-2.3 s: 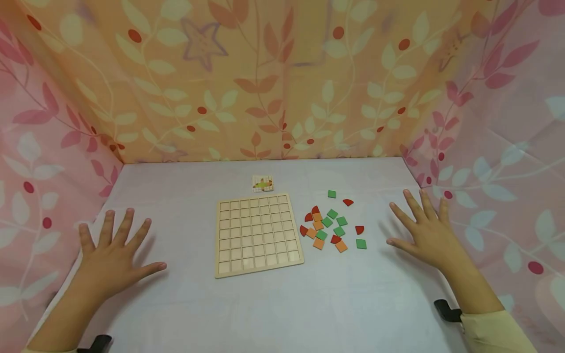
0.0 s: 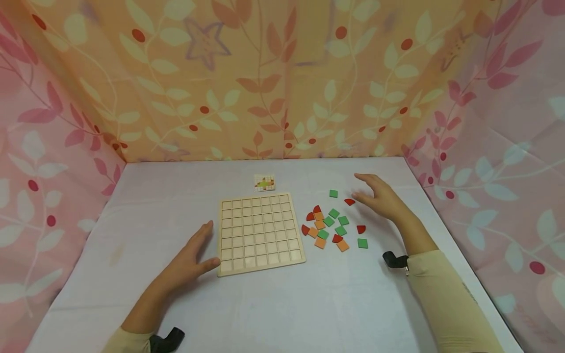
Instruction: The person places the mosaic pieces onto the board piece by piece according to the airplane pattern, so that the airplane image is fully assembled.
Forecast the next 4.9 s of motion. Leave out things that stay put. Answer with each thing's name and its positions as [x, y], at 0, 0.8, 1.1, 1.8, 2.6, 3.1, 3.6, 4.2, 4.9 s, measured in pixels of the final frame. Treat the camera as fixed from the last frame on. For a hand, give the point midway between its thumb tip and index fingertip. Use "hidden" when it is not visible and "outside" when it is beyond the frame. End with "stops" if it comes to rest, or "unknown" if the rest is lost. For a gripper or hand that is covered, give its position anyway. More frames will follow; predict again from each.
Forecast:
red quarter-circle tile: [350, 202] [350, 202] [350, 202] [350, 200] [347, 197] [331, 198] [313, 198] [293, 205] [287, 211]
left hand: [215, 243] [221, 254] unknown
right hand: [353, 185] [347, 196] [348, 200] [347, 203] [344, 199] [328, 200] [309, 200] [288, 207] [282, 214]

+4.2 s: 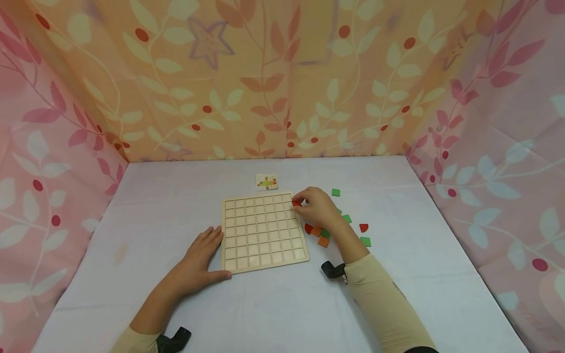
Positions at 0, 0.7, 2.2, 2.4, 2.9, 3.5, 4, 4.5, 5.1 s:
red quarter-circle tile: [297, 204] [290, 210] [289, 213] stops
right hand: [292, 206] [285, 213] [286, 215] [289, 213] [307, 216] [334, 230] [343, 236] [343, 244] [345, 247]

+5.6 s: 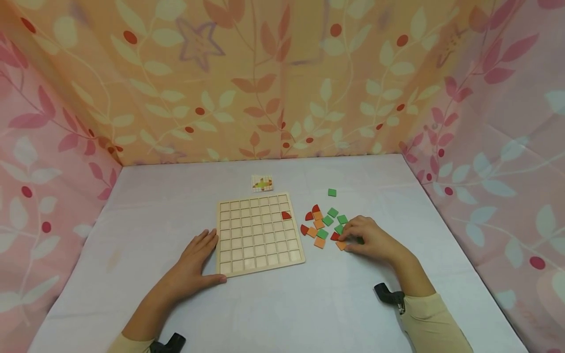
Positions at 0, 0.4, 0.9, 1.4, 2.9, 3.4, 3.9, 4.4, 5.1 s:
orange square tile: [342, 245] [342, 246] [341, 247] [340, 243] [295, 212] [292, 221] [288, 225] stops
right hand: [342, 248] [341, 248] [340, 250] [339, 246] [295, 215] [290, 223] [286, 226] stops

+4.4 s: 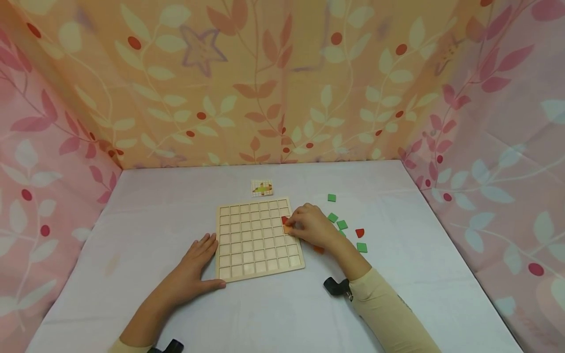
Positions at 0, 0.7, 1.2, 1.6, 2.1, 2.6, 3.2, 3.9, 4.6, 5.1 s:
right hand: [286, 231] [285, 231] [292, 224] [314, 225] [349, 226] [362, 231] [361, 235] stops

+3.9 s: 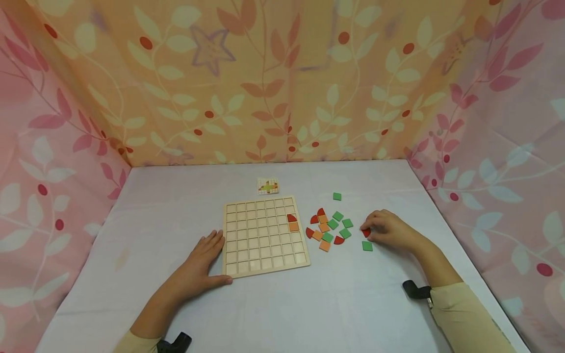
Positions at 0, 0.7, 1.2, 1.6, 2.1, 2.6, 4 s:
red quarter-circle tile: [366, 232] [367, 231] [366, 231] [364, 226] [355, 219] [338, 216] [298, 229]
right hand: [364, 235] [364, 235] [364, 235] [363, 230] [354, 223] [336, 220] [295, 232]

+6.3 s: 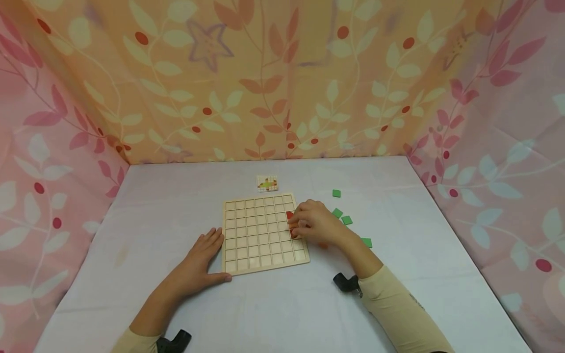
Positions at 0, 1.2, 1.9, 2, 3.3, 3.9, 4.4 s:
right hand: [290, 230] [321, 244] [322, 247] [322, 247] [320, 250] [320, 250] [322, 242]

